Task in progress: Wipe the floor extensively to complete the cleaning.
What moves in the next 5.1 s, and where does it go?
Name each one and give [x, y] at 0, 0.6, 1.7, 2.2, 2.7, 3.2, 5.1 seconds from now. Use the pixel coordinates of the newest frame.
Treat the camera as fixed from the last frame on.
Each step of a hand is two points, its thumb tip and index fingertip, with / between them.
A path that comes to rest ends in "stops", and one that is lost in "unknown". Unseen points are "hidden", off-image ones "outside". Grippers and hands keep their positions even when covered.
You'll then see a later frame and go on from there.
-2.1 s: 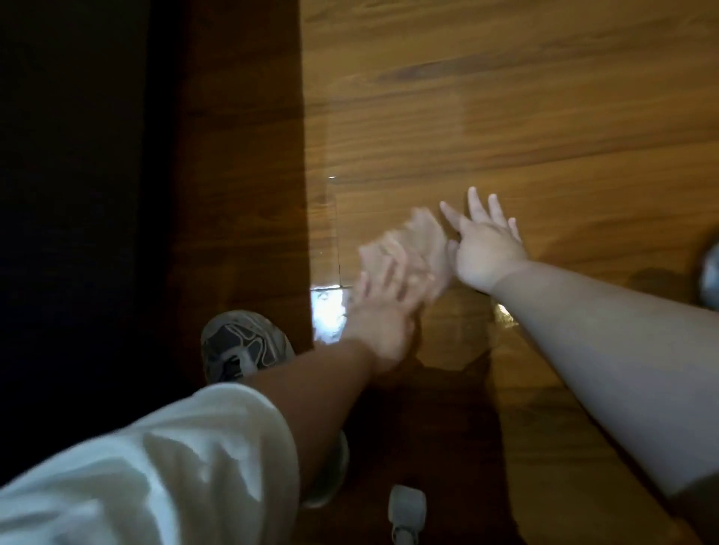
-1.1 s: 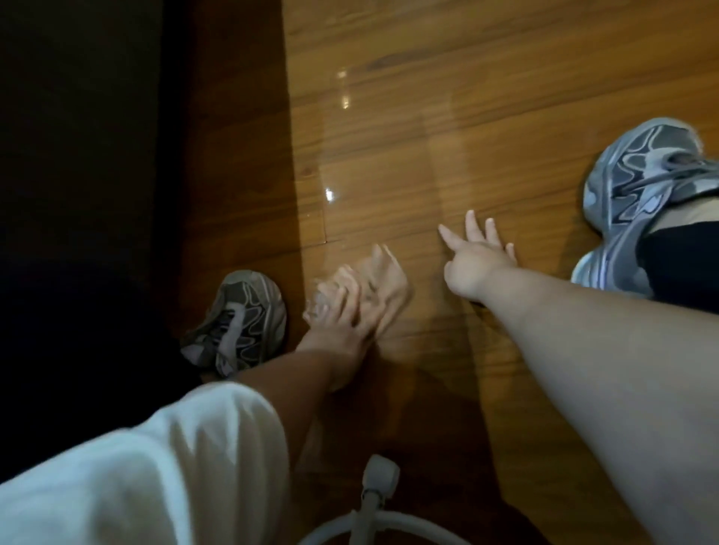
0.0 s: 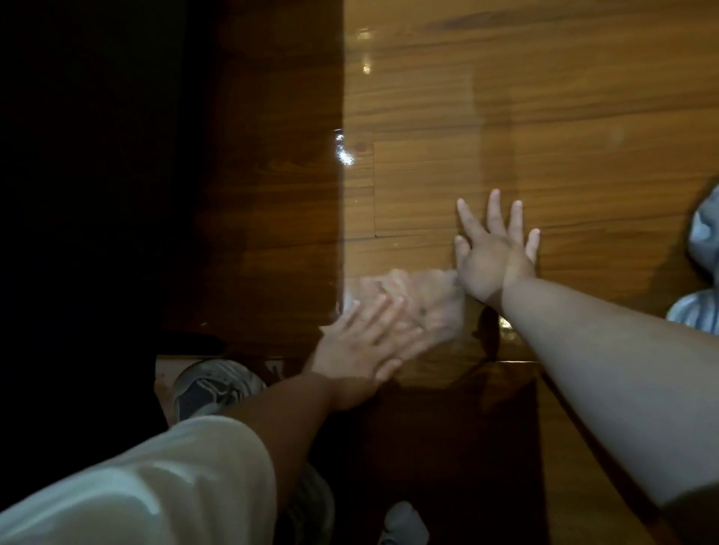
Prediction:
pale pink cleaning cloth: [409, 308] [325, 274] [572, 235] [473, 292] [392, 291] [469, 204] outside
left hand: [396, 358]/[414, 321] [348, 332]/[343, 291] [591, 179]/[596, 201] [453, 287]/[445, 285] [399, 337]/[414, 311] [488, 167]/[475, 196] outside
right hand: [459, 235]/[461, 198] [460, 238]/[463, 200] [634, 274]/[642, 182] [552, 280]/[557, 239] [522, 283]/[532, 236] [523, 192]/[503, 146] outside

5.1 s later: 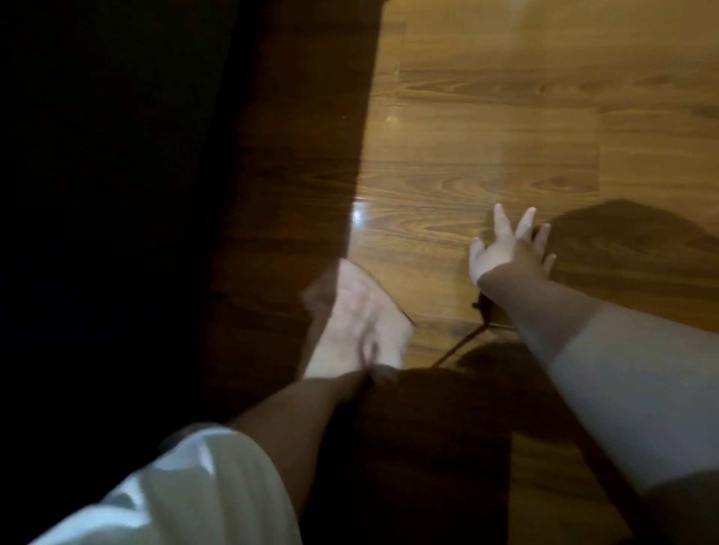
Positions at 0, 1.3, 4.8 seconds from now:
pale pink cleaning cloth: [357, 308] [378, 269] hidden
left hand: [359, 300]/[339, 258] [404, 310]/[405, 266] unknown
right hand: [474, 239]/[495, 207] [498, 232]/[535, 205] unknown

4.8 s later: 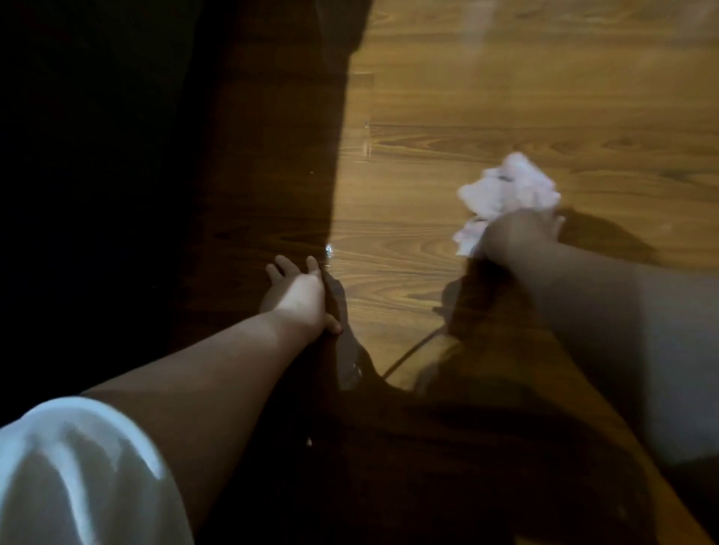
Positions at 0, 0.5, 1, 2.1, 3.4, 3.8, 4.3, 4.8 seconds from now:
pale pink cleaning cloth: hidden hidden hidden [432, 470] [555, 486] [599, 368] outside [691, 220]

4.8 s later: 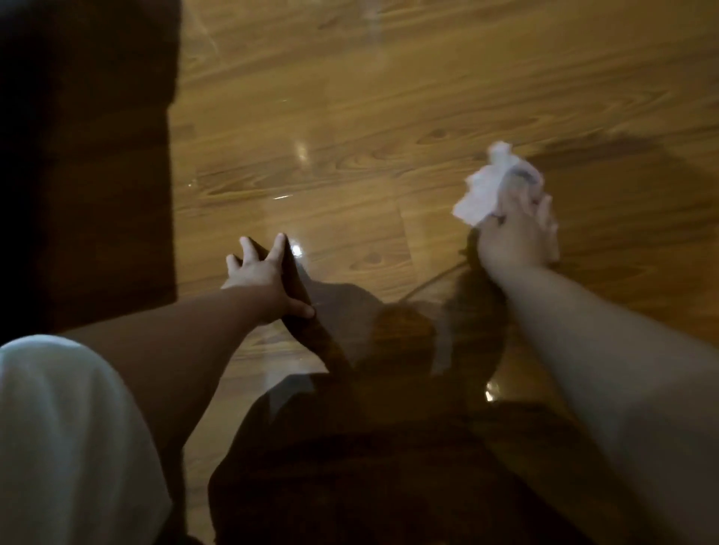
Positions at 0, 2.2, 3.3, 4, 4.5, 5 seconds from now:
pale pink cleaning cloth: [506, 198] [430, 144] [521, 158] [558, 258] [685, 336] [506, 428]
left hand: [310, 315]/[282, 231] [306, 314]/[285, 217] [302, 314]/[290, 219] [307, 309]/[298, 246] [344, 387]/[347, 324] [487, 472]/[481, 392]
right hand: [495, 218]/[509, 188] [420, 171]/[434, 137] [502, 184]/[512, 149] [520, 281]/[544, 245] [643, 361]/[657, 312] [558, 428]/[530, 372]

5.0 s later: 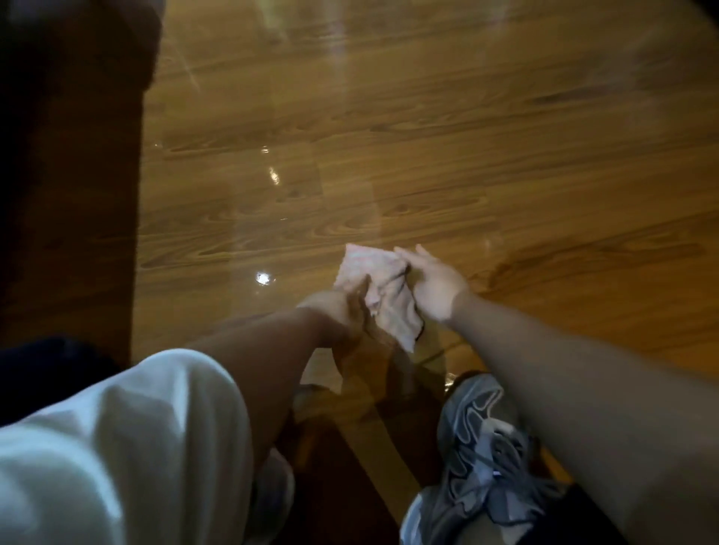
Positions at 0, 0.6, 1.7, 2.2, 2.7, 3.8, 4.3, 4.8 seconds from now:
pale pink cleaning cloth: [380, 290] [390, 286] [338, 216] [408, 178] [442, 159] [389, 90] [469, 153] [445, 215]
left hand: [365, 319]/[367, 272] [414, 319]/[400, 274] [368, 223]/[352, 199] [431, 204]/[424, 171] [446, 186]/[458, 167] [401, 101]/[401, 82] [475, 174]/[493, 157] [413, 170]/[410, 172]
right hand: [410, 280]/[396, 250] [483, 321]/[493, 284] [497, 206]/[503, 174] [493, 156]/[507, 136] [497, 152]/[518, 133] [496, 153]/[517, 134] [501, 156]/[514, 139] [453, 248]/[440, 220]

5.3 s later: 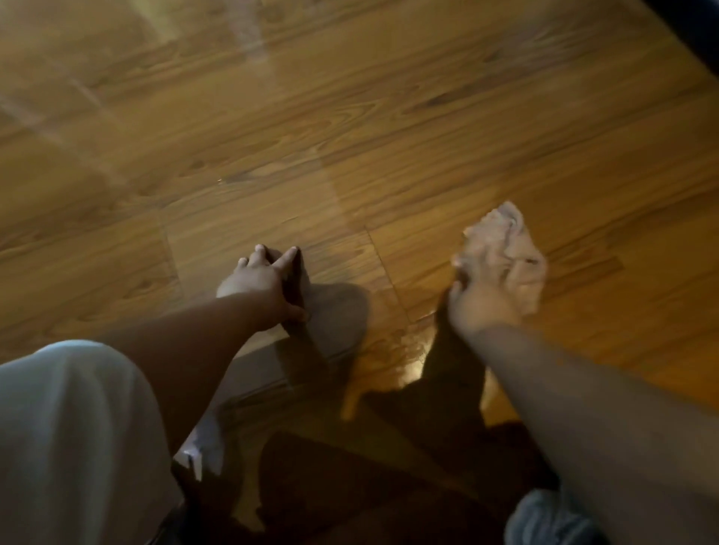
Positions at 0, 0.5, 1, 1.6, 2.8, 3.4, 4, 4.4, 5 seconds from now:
pale pink cleaning cloth: [506, 254] [463, 225] [456, 181] [431, 120] [385, 124] [463, 203] [528, 237] [438, 326] [480, 311]
left hand: [305, 315]/[292, 244] [286, 262]/[274, 203] [275, 223]/[246, 162] [265, 215]/[243, 152] [264, 211]/[247, 147] [291, 263]/[274, 224] [369, 322]/[345, 291] [412, 339]/[396, 323] [423, 318]/[425, 275]
right hand: [460, 280]/[473, 250] [471, 225]/[500, 196] [432, 183]/[444, 162] [402, 117]/[414, 100] [358, 130]/[366, 104] [436, 190]/[435, 210] [504, 271]/[516, 211] [445, 355]/[410, 308] [499, 329]/[480, 280]

